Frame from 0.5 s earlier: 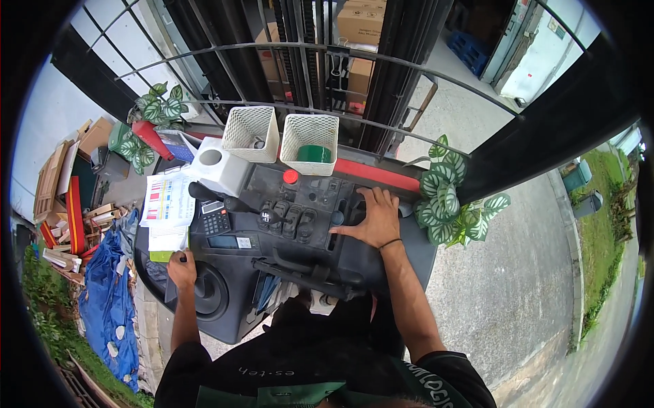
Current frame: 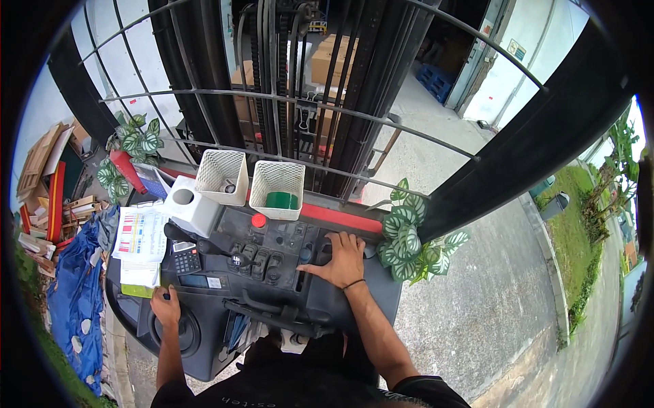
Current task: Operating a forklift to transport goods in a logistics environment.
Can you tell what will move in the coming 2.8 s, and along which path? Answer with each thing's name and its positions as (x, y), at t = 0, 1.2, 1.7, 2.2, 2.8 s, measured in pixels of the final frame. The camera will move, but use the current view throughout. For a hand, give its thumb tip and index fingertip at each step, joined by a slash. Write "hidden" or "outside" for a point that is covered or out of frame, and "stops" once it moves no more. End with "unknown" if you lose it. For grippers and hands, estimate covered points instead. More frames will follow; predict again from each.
black and red forklift: (268, 260) (251, 270) (265, 257) (273, 260) (232, 275)
left hand: (169, 286)/(167, 294) (188, 354)/(184, 360) (146, 304)/(146, 312) (176, 288)/(172, 296) (180, 350)/(178, 358)
right hand: (301, 267)/(331, 238) (293, 283)/(322, 247) (309, 274)/(339, 234) (310, 281)/(340, 235) (290, 291)/(316, 255)

